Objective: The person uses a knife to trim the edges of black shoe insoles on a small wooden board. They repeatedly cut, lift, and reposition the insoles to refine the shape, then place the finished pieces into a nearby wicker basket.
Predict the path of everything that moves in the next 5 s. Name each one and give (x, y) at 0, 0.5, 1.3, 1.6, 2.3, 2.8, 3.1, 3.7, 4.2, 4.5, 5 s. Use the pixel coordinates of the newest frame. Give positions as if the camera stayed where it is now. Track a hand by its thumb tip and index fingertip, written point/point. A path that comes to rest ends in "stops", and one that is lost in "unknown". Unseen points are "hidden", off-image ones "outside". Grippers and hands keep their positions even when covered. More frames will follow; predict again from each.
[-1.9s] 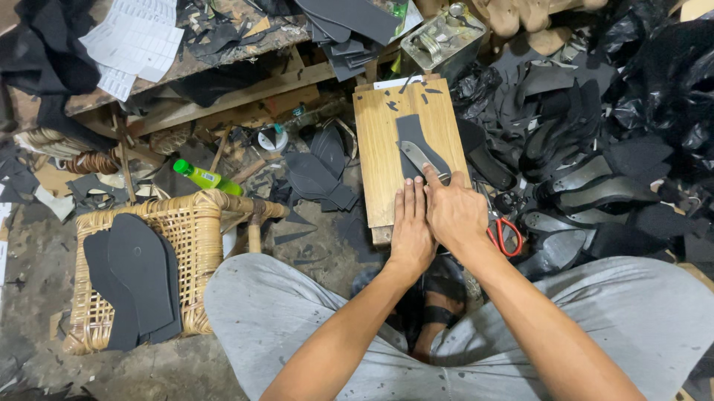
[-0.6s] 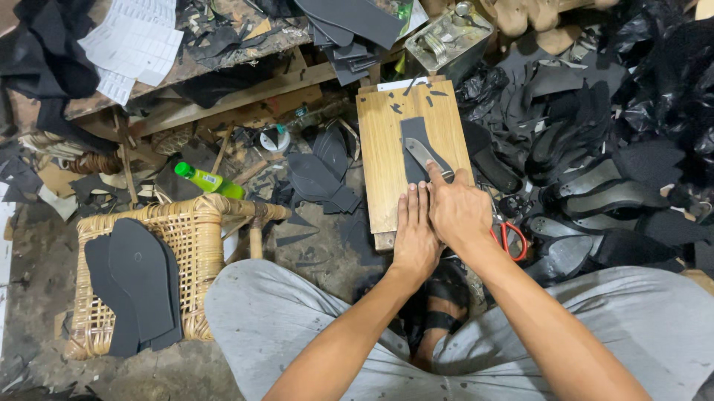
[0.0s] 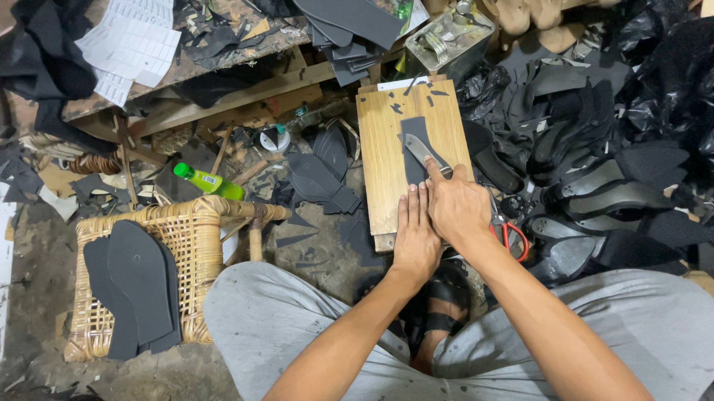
steel knife with dark handle: (426, 156) (426, 153) (426, 150) (426, 148) (427, 147) (425, 139) (424, 137) (435, 118) (453, 129) (467, 117) (514, 132)
black shoe insole: (415, 169) (416, 169) (417, 169) (417, 169) (419, 172) (418, 166) (417, 165) (428, 155) (433, 158) (456, 159) (497, 200)
left hand: (441, 236)/(435, 193) (439, 242)/(432, 200) (437, 239)/(429, 200) (437, 238)/(428, 200) (438, 242)/(432, 200) (437, 233)/(429, 198) (438, 230)/(430, 195) (445, 223)/(428, 178) (434, 166)/(428, 156) (468, 185)/(448, 160) (510, 245)/(483, 206)
right hand: (429, 184)/(431, 159) (428, 180)/(428, 156) (430, 176)/(432, 153) (430, 175)/(431, 151) (433, 172)/(433, 149) (430, 163)/(430, 140) (429, 162)/(429, 138) (440, 132)/(447, 112) (444, 151)/(444, 154) (463, 148)/(451, 172) (498, 186)/(472, 185)

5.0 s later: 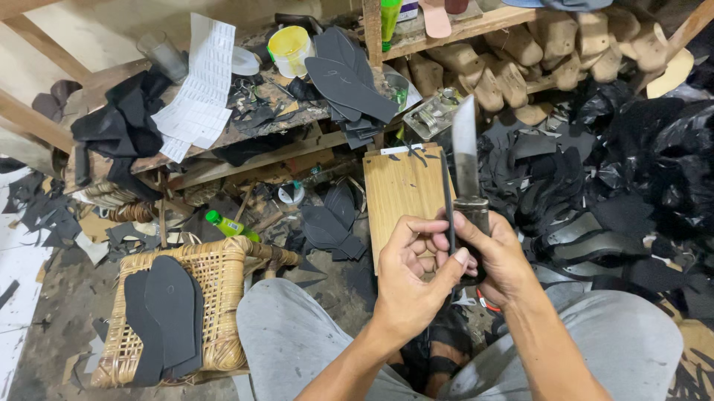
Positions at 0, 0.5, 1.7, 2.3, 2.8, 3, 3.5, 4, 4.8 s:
steel knife with dark handle: (469, 182) (483, 199) (527, 195) (504, 188) (529, 169) (523, 165) (459, 203) (421, 206) (420, 203)
black shoe insole: (451, 223) (441, 231) (438, 273) (413, 285) (446, 271) (450, 272) (417, 217) (411, 207) (409, 202)
left hand: (464, 256)/(445, 229) (434, 210)/(425, 198) (418, 234)/(418, 220) (408, 229)/(419, 214) (432, 239)/(434, 223) (434, 237)/(437, 224) (410, 220)/(399, 198) (421, 223)/(399, 200) (420, 224)/(402, 202)
right hand: (460, 219)/(444, 220) (452, 240)/(460, 225) (476, 248)/(487, 226) (456, 242)/(467, 220) (464, 221)/(483, 199) (469, 207)/(483, 190) (455, 219)/(461, 194) (424, 227)/(429, 211) (418, 224)/(426, 208)

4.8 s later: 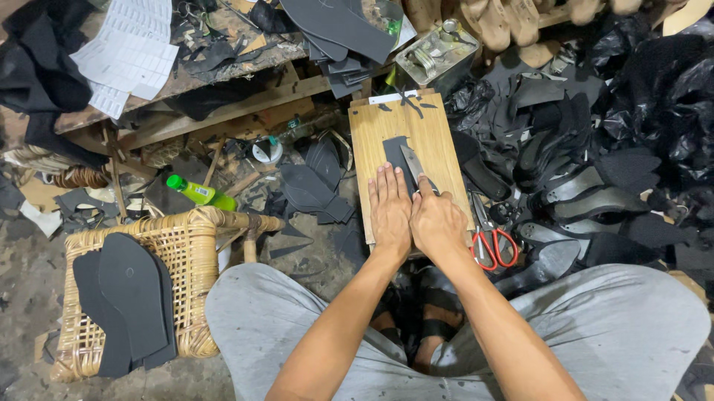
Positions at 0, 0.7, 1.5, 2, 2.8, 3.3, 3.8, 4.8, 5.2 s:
steel knife with dark handle: (418, 172) (413, 163) (410, 161) (408, 160) (406, 159) (406, 158) (405, 150) (444, 166) (474, 188)
black shoe insole: (404, 169) (401, 167) (398, 163) (397, 164) (396, 162) (395, 162) (394, 160) (414, 172) (416, 190)
left hand: (416, 195)/(395, 168) (411, 190)/(394, 167) (407, 194)/(393, 167) (408, 200)/(398, 169) (409, 203)/(396, 170) (412, 205)/(397, 170) (414, 208)/(396, 170) (414, 182)/(384, 148) (417, 185)/(417, 174)
right hand: (416, 197)/(424, 178) (410, 187)/(419, 168) (407, 187)/(417, 168) (403, 187)/(416, 168) (402, 185)/(414, 165) (400, 182)/(413, 163) (398, 174)/(412, 158) (424, 206)/(450, 174) (459, 207)/(458, 204)

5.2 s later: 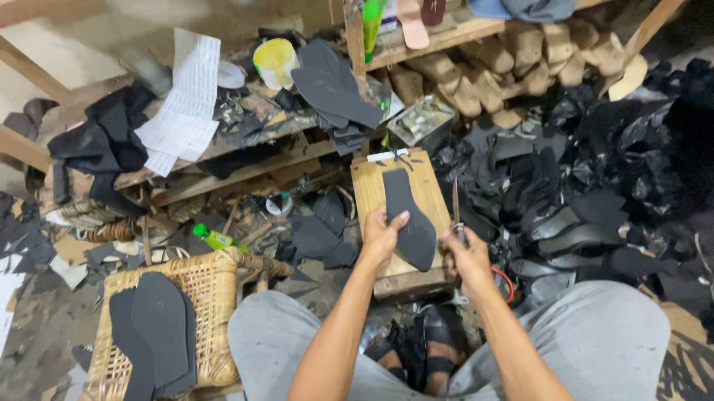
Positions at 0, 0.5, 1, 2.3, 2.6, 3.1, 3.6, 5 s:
steel knife with dark handle: (456, 216) (446, 221) (413, 217) (406, 208) (406, 208) (405, 206) stops
black shoe insole: (408, 221) (413, 228) (402, 210) (396, 206) stops
left hand: (409, 216)/(409, 207) (415, 237)/(403, 215) stops
right hand: (445, 232)/(446, 231) (446, 243)/(455, 223) (421, 238)/(421, 219) (415, 228)/(413, 212) (414, 227)/(412, 212) (413, 227)/(412, 210) (417, 220)/(416, 203) (414, 222)/(413, 205)

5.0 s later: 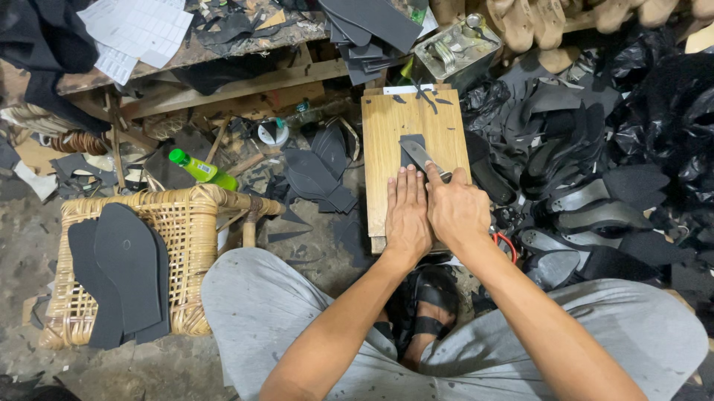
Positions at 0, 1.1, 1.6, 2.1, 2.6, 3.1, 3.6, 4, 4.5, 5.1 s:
steel knife with dark handle: (424, 160) (422, 149) (420, 152) (422, 151) (439, 158) (427, 159) (426, 147) (416, 119) (454, 152) (443, 171)
black shoe insole: (409, 159) (410, 158) (408, 157) (409, 160) (424, 172) (411, 153) (410, 145) (429, 181) (414, 159) (416, 160)
left hand: (430, 208)/(422, 173) (430, 211)/(418, 169) (434, 214)/(420, 172) (436, 210)/(418, 171) (433, 201)/(418, 166) (430, 197)/(419, 163) (432, 191)/(417, 157) (435, 193)/(417, 156) (435, 197)/(424, 170) (437, 196)/(420, 164)
right hand: (429, 187)/(431, 166) (426, 171)/(427, 151) (426, 176)/(428, 156) (423, 173)/(426, 151) (447, 181)/(448, 161) (435, 182)/(435, 164) (434, 168)/(433, 151) (424, 135)/(423, 122) (458, 185)/(463, 160) (449, 200)/(450, 180)

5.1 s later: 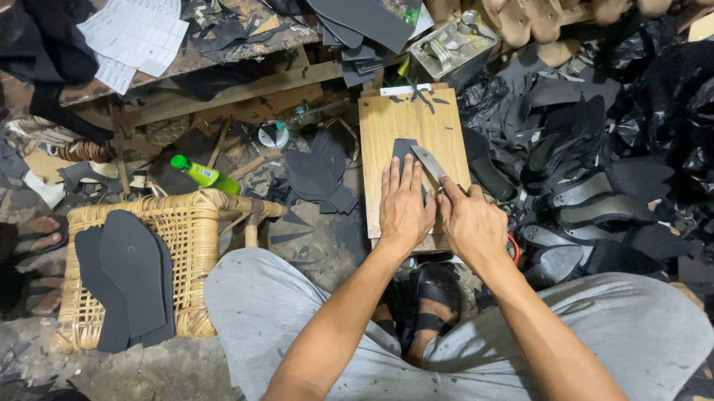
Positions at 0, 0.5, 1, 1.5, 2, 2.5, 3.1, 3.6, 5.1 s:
steel knife with dark handle: (435, 169) (429, 157) (423, 133) (429, 170) (424, 161) (425, 124) (428, 162) (418, 126) (419, 134)
right hand: (442, 197)/(443, 177) (431, 182)/(435, 162) (425, 145)/(429, 132) (437, 197)/(439, 176) (428, 187)/(431, 168) (428, 144)/(430, 137) (439, 189)/(438, 170) (420, 149)/(424, 134) (423, 154)/(426, 139)

